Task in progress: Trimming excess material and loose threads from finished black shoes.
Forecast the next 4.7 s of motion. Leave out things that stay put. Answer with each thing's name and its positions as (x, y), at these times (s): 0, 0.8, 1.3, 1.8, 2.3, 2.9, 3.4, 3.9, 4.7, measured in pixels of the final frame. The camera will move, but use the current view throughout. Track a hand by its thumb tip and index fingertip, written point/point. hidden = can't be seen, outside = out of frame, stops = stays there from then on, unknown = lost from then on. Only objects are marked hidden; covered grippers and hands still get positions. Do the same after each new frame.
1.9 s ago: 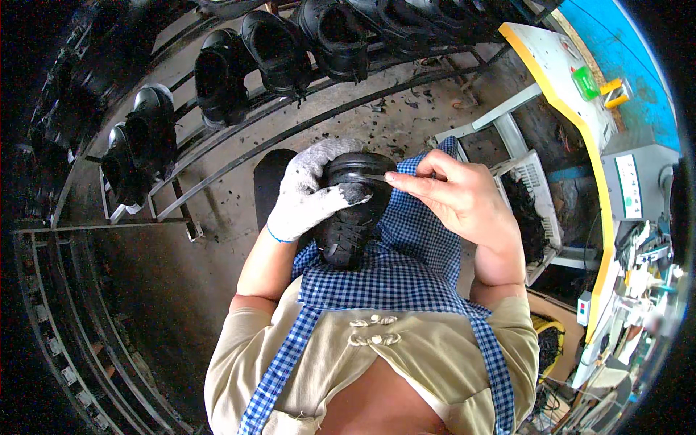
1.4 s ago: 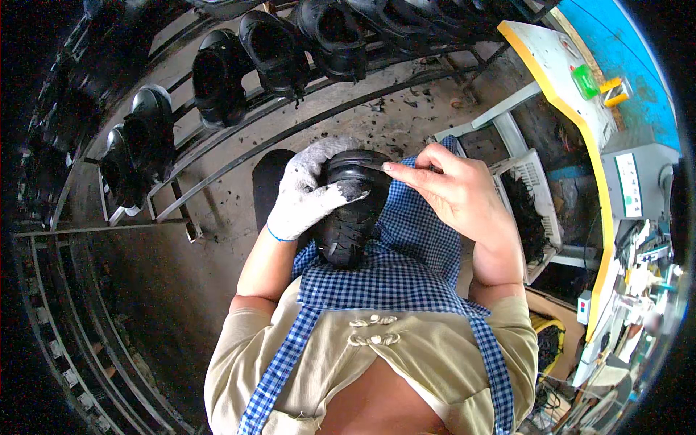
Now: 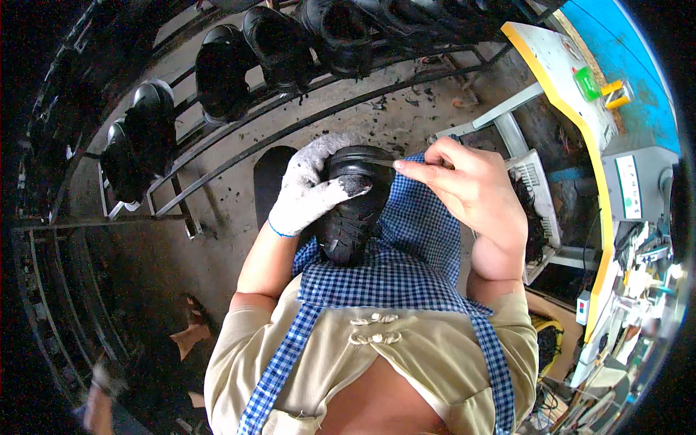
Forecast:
black leather shoe: (353, 203) (353, 202) (351, 199) (353, 197) (317, 156) (369, 147) (506, 74) hidden hidden
small trimming knife: (385, 163) (389, 163) (387, 165) (373, 153) hidden hidden hidden hidden hidden
left hand: (362, 186)/(361, 154) (361, 186)/(358, 151) (358, 182)/(355, 150) (360, 181)/(356, 152) (233, 129)/(257, 106) (290, 139)/(279, 114) (301, 151)/(307, 142) (299, 174)/(306, 164) (302, 177)/(304, 167)
right hand: (429, 181)/(407, 168) (433, 180)/(411, 170) (423, 182)/(406, 169) (409, 166)/(390, 155) (399, 217)/(408, 168) (446, 177)/(428, 170) (550, 181)/(555, 145) unknown

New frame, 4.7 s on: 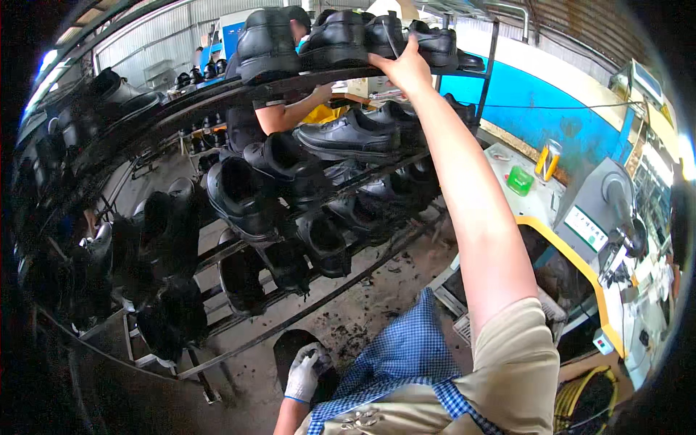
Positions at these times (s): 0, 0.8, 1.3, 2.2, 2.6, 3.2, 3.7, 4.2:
black leather shoe: (384, 37) (381, 271) (340, 335) (317, 341) (322, 341) (355, 331) (369, 317) (361, 321)
small trimming knife: hidden hidden hidden (400, 359) (417, 346) (445, 329) (440, 298) hidden
left hand: (315, 354)/(316, 346) (318, 333)/(324, 316) (315, 329)/(289, 303) (268, 328)/(267, 310) (257, 328)/(272, 308) (277, 330)/(287, 319) (294, 335)/(310, 334) (295, 333)/(297, 326)
right hand: (368, 58)/(410, 39) (459, 282)/(439, 272) (386, 361)/(389, 332) (391, 365)/(389, 339) (401, 359)/(404, 336) (420, 339)/(425, 313) (411, 318)/(420, 296) (411, 329)/(416, 298)

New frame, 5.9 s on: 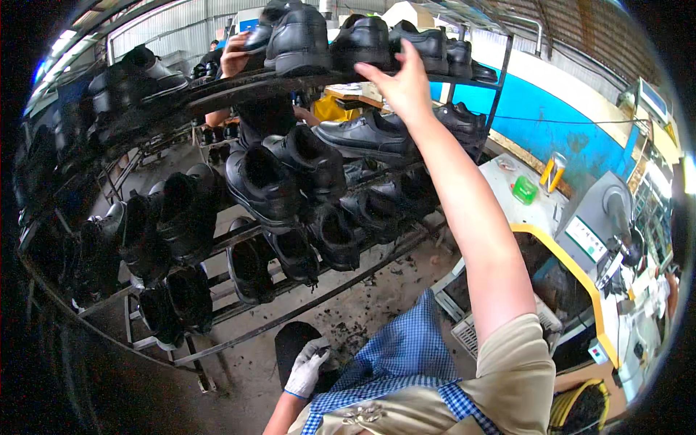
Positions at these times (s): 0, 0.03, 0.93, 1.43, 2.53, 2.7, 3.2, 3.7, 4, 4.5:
black leather shoe: (362, 45) (362, 44) (440, 277) (362, 317) (358, 316) (362, 315) (370, 322) (360, 329) (341, 332) (357, 350)
small trimming knife: hidden hidden hidden (391, 312) (411, 309) hidden hidden hidden hidden (365, 319)
left hand: (327, 353)/(328, 343) (328, 354)/(328, 343) (329, 345)/(329, 333) (356, 321)/(360, 307) (383, 343)/(386, 331) (389, 356)/(394, 338) (321, 325)/(305, 304) (340, 322)/(315, 297) (339, 326)/(322, 298) (359, 339)/(352, 314)
right hand: (366, 68)/(412, 46) (352, 70)/(404, 43) (508, 270)/(485, 236) (380, 333)/(377, 289) (398, 324)/(386, 307) (406, 335)/(391, 317) (427, 348)/(410, 336) (399, 348)/(388, 345) (393, 329)/(386, 320) (399, 323)/(376, 318)

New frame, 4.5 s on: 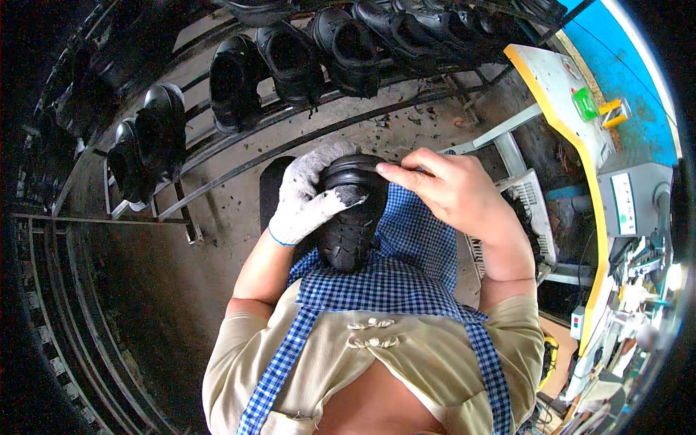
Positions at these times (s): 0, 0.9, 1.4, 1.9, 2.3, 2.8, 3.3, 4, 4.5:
black leather shoe: (350, 212) (354, 212) (349, 210) (320, 181) (362, 160) (490, 83) hidden hidden hidden
small trimming knife: (370, 169) (383, 159) (389, 154) (434, 174) (459, 187) (537, 71) hidden hidden outside
left hand: (356, 197)/(353, 158) (362, 195)/(356, 158) (353, 191)/(346, 154) (232, 146)/(257, 126) (262, 142)/(276, 127) (300, 167)/(318, 157) (319, 180)/(325, 166) (324, 182)/(331, 173) (330, 186)/(336, 178)

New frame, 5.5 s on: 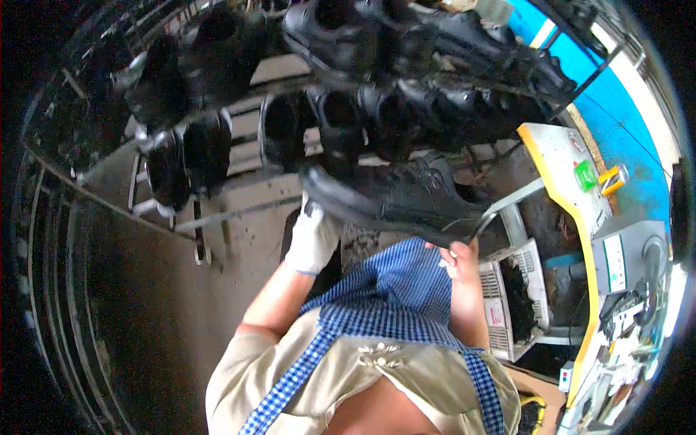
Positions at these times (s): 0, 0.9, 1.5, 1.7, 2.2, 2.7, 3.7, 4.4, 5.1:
black leather shoe: (397, 200) (354, 245) (364, 260) (364, 259) (364, 261) (358, 258) (391, 223) (406, 221) (391, 224)
small trimming knife: (478, 228) (430, 226) (383, 224) (383, 225) (389, 227) (395, 217) (457, 223) (457, 226) (412, 238)
left hand: (322, 208)/(329, 184) (355, 225)/(340, 186) (373, 242)/(367, 207) (373, 240)/(367, 208) (372, 242)/(365, 210) (361, 239)/(352, 202) (311, 210)/(320, 201) (341, 230)/(340, 215) (393, 243)/(397, 238)
right hand: (459, 245)/(459, 218) (407, 250)/(413, 229) (417, 242)/(398, 227) (415, 243)/(395, 229) (423, 241)/(405, 228) (418, 238)/(405, 221) (418, 267)/(444, 208) (420, 247)/(444, 209) (421, 243)/(420, 227)

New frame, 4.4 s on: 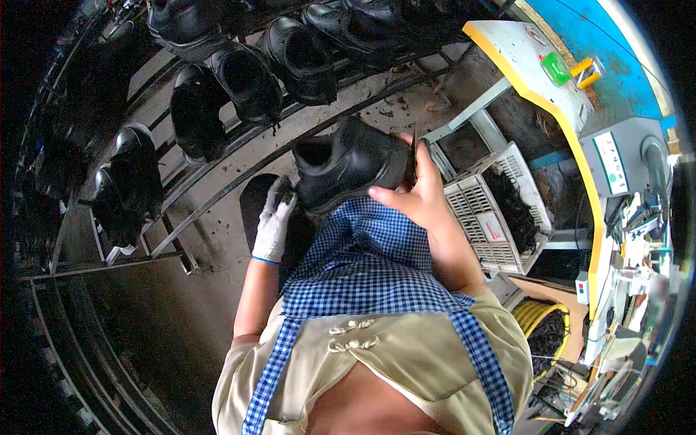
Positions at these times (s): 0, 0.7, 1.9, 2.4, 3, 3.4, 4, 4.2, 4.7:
black leather shoe: (350, 165) (334, 174) (367, 139) (356, 141) (356, 142) (363, 136) (366, 147) (386, 98) (322, 169)
small trimming knife: (413, 154) (362, 183) hidden hidden (441, 126) (449, 116) hidden hidden hidden
left hand: (290, 194)/(286, 178) (342, 196)/(346, 187) (280, 173)/(276, 151) (285, 180)/(284, 160) (271, 178)/(283, 165) (288, 187)/(292, 169) (261, 194)/(276, 164) (266, 203)/(257, 180) (315, 200)/(304, 197)
right hand: (374, 192)/(392, 138) (376, 185)/(368, 168) (414, 131)/(418, 116) (432, 120)/(413, 127) (417, 145)/(416, 126) (420, 141)/(427, 108) (446, 179)/(439, 133) (468, 164)/(468, 112) (367, 198)/(376, 135)

